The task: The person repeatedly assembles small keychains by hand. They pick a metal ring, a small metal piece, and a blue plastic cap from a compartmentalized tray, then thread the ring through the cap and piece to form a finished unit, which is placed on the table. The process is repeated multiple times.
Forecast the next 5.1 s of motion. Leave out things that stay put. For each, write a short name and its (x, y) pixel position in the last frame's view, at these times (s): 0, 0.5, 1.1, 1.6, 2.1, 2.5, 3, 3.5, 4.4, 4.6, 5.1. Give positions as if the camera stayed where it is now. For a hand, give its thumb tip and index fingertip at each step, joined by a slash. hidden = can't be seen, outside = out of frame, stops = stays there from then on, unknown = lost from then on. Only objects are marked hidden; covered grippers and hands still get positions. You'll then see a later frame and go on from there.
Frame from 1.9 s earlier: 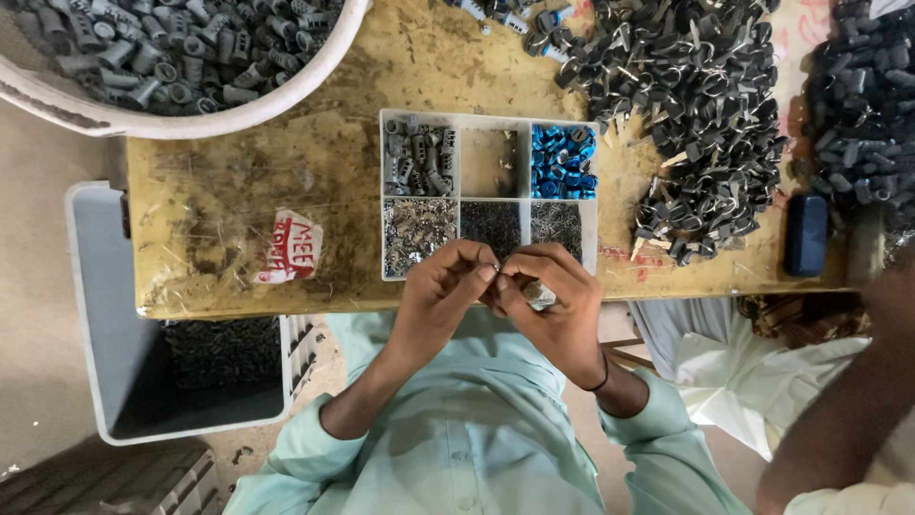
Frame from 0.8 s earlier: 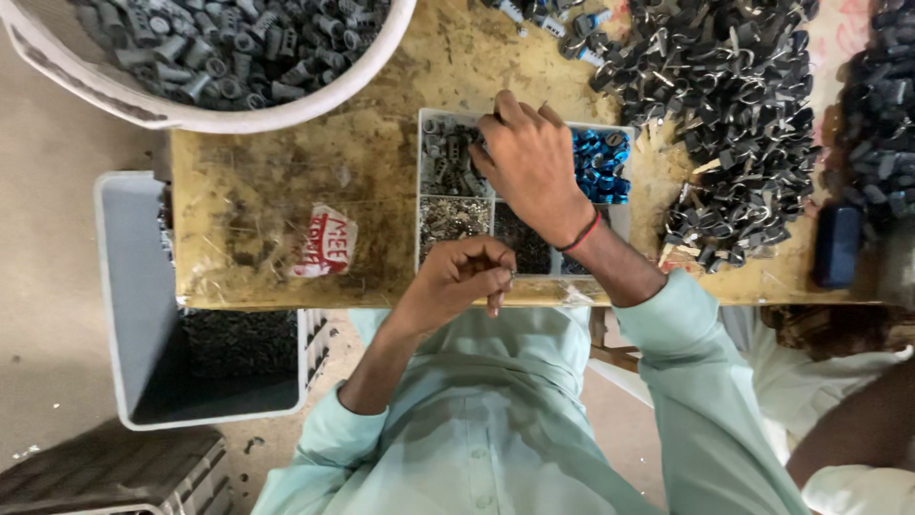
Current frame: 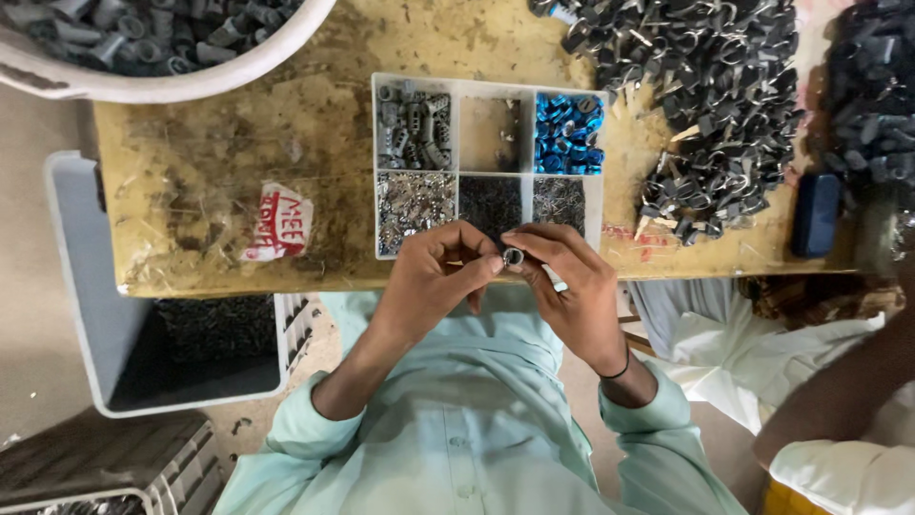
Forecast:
grey lock cylinder: (513, 257) (497, 269) (490, 265) (482, 244) (483, 238) (484, 254) (467, 239) (450, 225) (472, 245) (474, 251) (605, 208)
blue cap: hidden hidden hidden hidden (522, 227) (500, 254) (482, 241) (463, 227) (481, 248) (483, 255) hidden
black-headed keys on a ring: hidden hidden hidden hidden hidden hidden hidden (633, 172) (526, 242) (535, 246) (643, 206)
left hand: (494, 261)/(491, 264) (481, 268)/(476, 273) (490, 281)/(487, 254) (480, 249)/(482, 240) (469, 261)/(479, 249) (474, 282)/(480, 264) (476, 276)/(482, 247) (460, 231)/(464, 209) (473, 255)/(485, 226) (474, 263)/(481, 233) (467, 264)/(463, 213)
right hand: (521, 263)/(513, 235) (523, 270)/(496, 247) (492, 279)/(495, 242) (577, 132)/(581, 124) (524, 243)/(521, 215) (510, 261)/(501, 245) (480, 264)/(484, 247) (624, 167)/(633, 163) (517, 247)/(517, 225) (524, 240)/(538, 208) (597, 236)/(630, 178)

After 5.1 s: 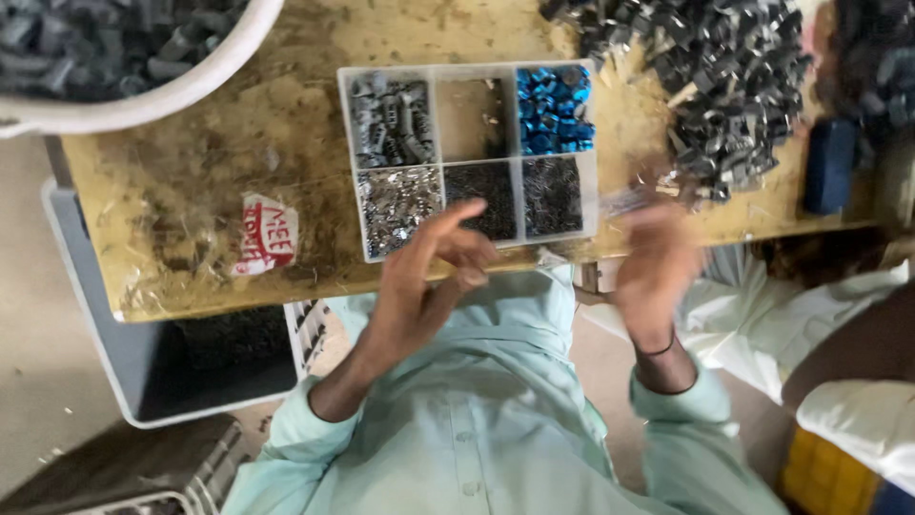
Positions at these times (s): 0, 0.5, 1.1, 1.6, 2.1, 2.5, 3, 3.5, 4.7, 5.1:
grey lock cylinder: (619, 202) (600, 138) (600, 138) (600, 138) (600, 138) (600, 138) (600, 138) (600, 138) hidden hidden
black-headed keys on a ring: (661, 196) (602, 187) stops
left hand: (480, 270)/(471, 218) (414, 221)/(404, 222) (416, 230)/(417, 216) (492, 248)/(491, 232) (481, 255)/(483, 234) (481, 256)/(483, 244) (478, 255)/(478, 245) (498, 246)/(499, 239) (500, 252)/(503, 241) (503, 254)/(501, 246)
right hand: (613, 229)/(645, 168) (481, 218)/(477, 197) (497, 211)/(493, 199) (514, 251)/(511, 251) (507, 262)/(504, 246) (531, 221)/(537, 202) (568, 190)/(569, 177) (533, 240)/(537, 231) (528, 242)/(527, 240) (528, 248)/(529, 244)

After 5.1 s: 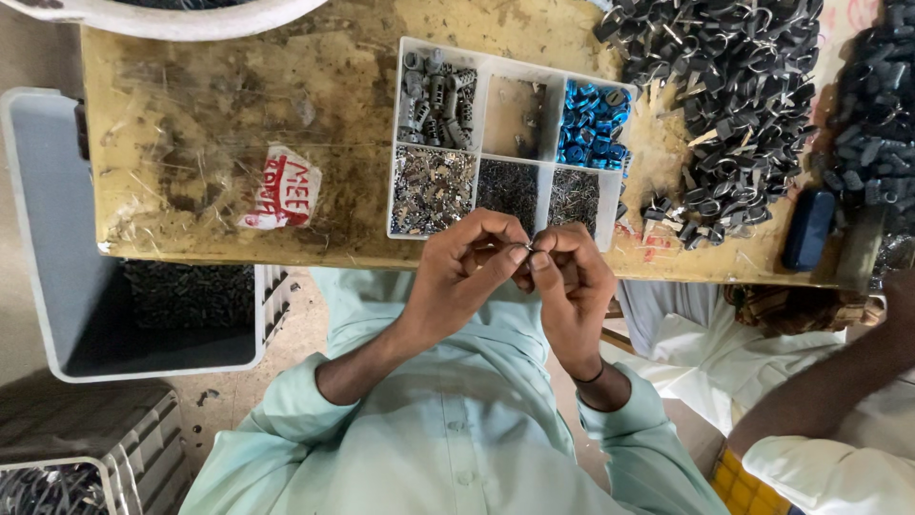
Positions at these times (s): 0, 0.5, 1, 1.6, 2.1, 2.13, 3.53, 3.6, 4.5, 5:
grey lock cylinder: hidden hidden hidden hidden (508, 204) (515, 215) (500, 246) (503, 243) (510, 248) (499, 263)
left hand: (517, 255)/(516, 248) (513, 262)/(515, 259) (494, 247)/(499, 247) (483, 236)/(483, 234) (469, 228)/(469, 221) (472, 233)/(472, 225) (498, 256)/(499, 239) (498, 253)/(499, 237) (498, 270)/(508, 255) (503, 271)/(511, 205)
right hand: (539, 254)/(540, 250) (534, 258)/(525, 247) (516, 242)/(508, 232) (468, 94)/(478, 78) (521, 225)/(502, 189) (523, 229)/(504, 195) (609, 153)/(617, 157) (622, 123)/(636, 113) (547, 256)/(540, 238) (515, 269)/(504, 230)

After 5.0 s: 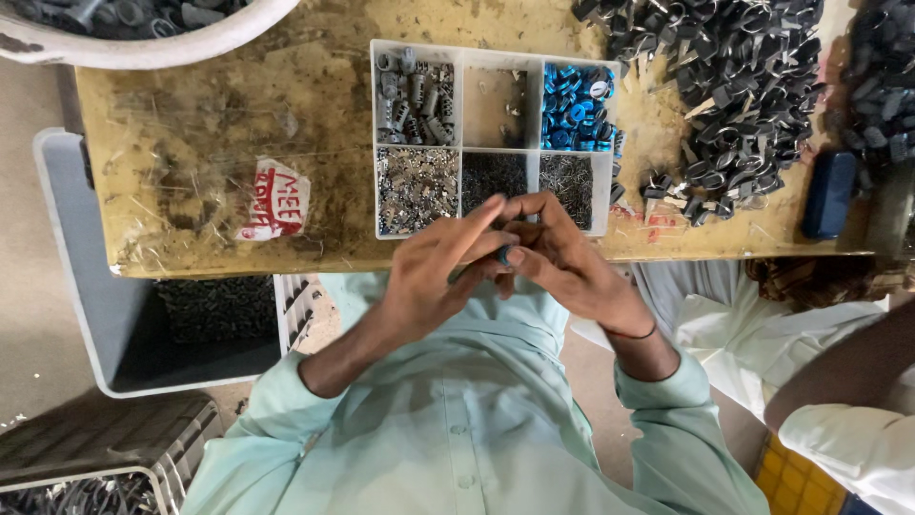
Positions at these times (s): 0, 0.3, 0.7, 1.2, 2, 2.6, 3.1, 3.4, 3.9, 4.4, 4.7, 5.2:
black-headed keys on a ring: (655, 186) (648, 194) (645, 188) (520, 232) (525, 272) hidden hidden hidden hidden hidden hidden hidden
left hand: (500, 264)/(497, 197) (499, 255)/(498, 228) (495, 246)/(499, 223) (500, 263)/(502, 234) (484, 264)/(481, 256) (426, 208)/(418, 204) (436, 215)/(434, 204) (425, 210)/(426, 190) (428, 210)/(424, 201) (428, 210)/(432, 188) (461, 220)/(468, 207) (490, 259)/(503, 242)
right hand: (512, 261)/(498, 222) (619, 207)/(618, 189) (630, 189)/(649, 172) (526, 253)/(554, 230) (546, 287)/(527, 211) (505, 209)/(505, 191) (496, 207)/(504, 195) (503, 196)/(497, 182) (504, 208)/(510, 196) (502, 225)/(502, 218) (494, 240)/(494, 233) (502, 264)/(504, 253)

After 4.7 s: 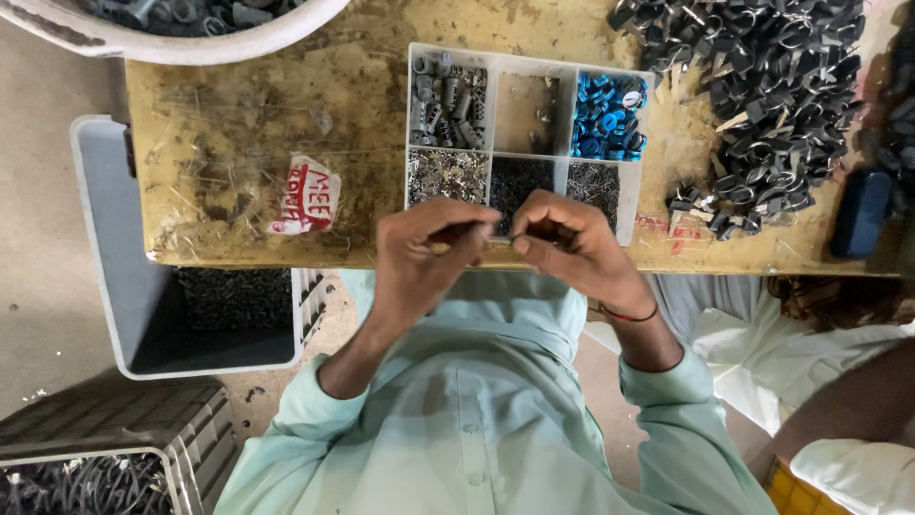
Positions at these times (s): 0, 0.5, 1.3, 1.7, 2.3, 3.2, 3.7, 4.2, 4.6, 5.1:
left hand: (487, 224)/(494, 212) (515, 265)/(529, 249) (502, 240)/(505, 234) (511, 240)/(512, 234) (524, 263)/(529, 258) (518, 257)/(523, 246) (493, 246)/(494, 244) (484, 241)/(487, 234) (502, 241)/(501, 241) (509, 250)/(499, 253)
right hand: (518, 246)/(518, 239) (525, 270)/(527, 259) (601, 205)/(610, 197) (611, 202)/(613, 190) (540, 275)/(546, 265) (534, 265)/(549, 252) (517, 188)/(514, 171) (527, 182)/(517, 159) (537, 232)/(514, 211) (552, 243)/(521, 225)

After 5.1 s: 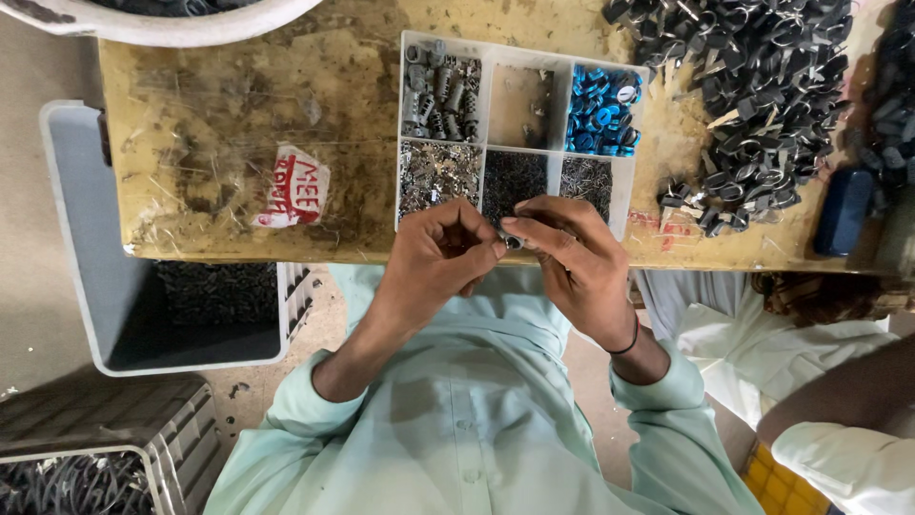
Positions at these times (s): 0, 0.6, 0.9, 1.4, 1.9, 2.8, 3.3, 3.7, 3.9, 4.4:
grey lock cylinder: (512, 240) (510, 242) (525, 237) (522, 242) (516, 240) (503, 237) (526, 261) (523, 262) (522, 259) (648, 149)
blue cap: hidden hidden hidden hidden hidden (521, 239) (536, 262) (536, 263) (542, 262) (663, 158)
black-headed keys on a ring: hidden hidden hidden hidden hidden (708, 198) (553, 264) (556, 265) (558, 265) (671, 180)
left hand: (501, 246)/(490, 249) (498, 245)/(491, 249) (522, 254)/(513, 225) (516, 251)/(520, 244) (501, 273)/(520, 241) (515, 248)/(524, 224) (524, 272)/(537, 242) (526, 274)/(536, 245) (534, 279)/(540, 223) (444, 202)/(442, 197)
right hand: (543, 240)/(513, 222) (543, 246)/(515, 231) (515, 248)/(522, 209) (613, 119)/(624, 110) (536, 253)/(542, 232) (716, 197)/(738, 187) (544, 269)/(550, 220) (554, 273)/(556, 222) (573, 275)/(573, 224) (552, 198)/(554, 179)

